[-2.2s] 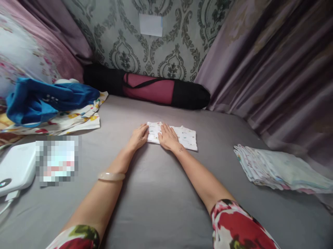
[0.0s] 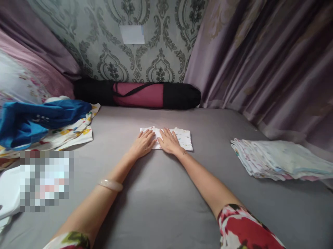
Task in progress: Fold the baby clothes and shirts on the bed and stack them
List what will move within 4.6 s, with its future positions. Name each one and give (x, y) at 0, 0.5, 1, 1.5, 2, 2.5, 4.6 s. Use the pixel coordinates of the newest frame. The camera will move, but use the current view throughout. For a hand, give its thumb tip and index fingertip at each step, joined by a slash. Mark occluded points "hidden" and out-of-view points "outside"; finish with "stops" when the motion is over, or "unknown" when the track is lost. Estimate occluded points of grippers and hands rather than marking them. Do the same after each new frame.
white patterned baby garment: (166, 139) (165, 139) (166, 137) (173, 148) (171, 166) (168, 160) (170, 160)
left hand: (156, 141)/(157, 134) (150, 131)/(150, 128) (151, 130)/(148, 129) (143, 145)/(146, 142) (151, 166)/(161, 161) (168, 166)/(168, 149) (76, 173)/(61, 172)
right hand: (159, 137)/(160, 130) (185, 133)/(184, 130) (187, 132)/(186, 131) (204, 150)/(199, 149) (187, 168)/(178, 156) (171, 165)/(168, 150) (169, 167)/(164, 155)

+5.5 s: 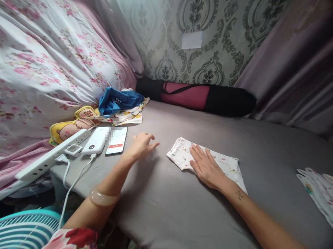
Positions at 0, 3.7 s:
white patterned baby garment: (207, 160) outside
right hand: (192, 162)/(190, 148) outside

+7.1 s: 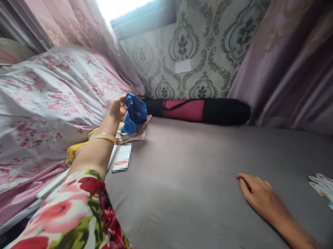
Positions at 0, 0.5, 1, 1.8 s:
blue Pepsi T-shirt: hidden (197, 137) (249, 155) (226, 181)
right hand: (242, 183)/(237, 178) (223, 145)/(238, 122) (320, 105)/(315, 115) (273, 164)/(272, 158)

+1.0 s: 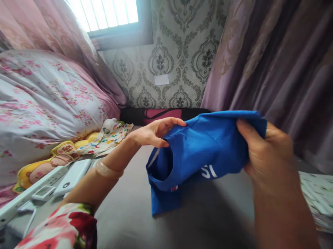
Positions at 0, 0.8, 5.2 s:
blue Pepsi T-shirt: (200, 156) (194, 180) (188, 142)
left hand: (170, 146)/(184, 124) (198, 148)/(198, 146) (154, 96)/(155, 93)
right hand: (234, 117)/(236, 124) (227, 161)/(227, 156) (228, 93)/(227, 95)

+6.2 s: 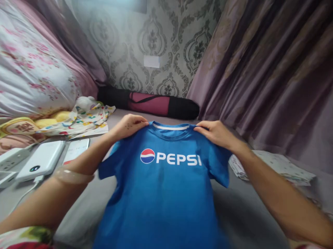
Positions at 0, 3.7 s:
blue Pepsi T-shirt: (164, 183) (164, 161)
left hand: (150, 120)/(149, 124) (142, 127)/(139, 129)
right hand: (196, 126)/(193, 128) (162, 128)/(159, 126)

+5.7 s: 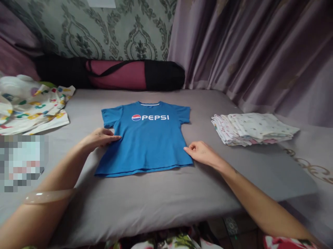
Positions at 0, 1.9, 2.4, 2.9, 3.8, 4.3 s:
right hand: (185, 148)/(191, 154) (178, 147)/(177, 146) (167, 135)/(166, 126) (139, 129)/(136, 124) (115, 132)/(120, 121) unknown

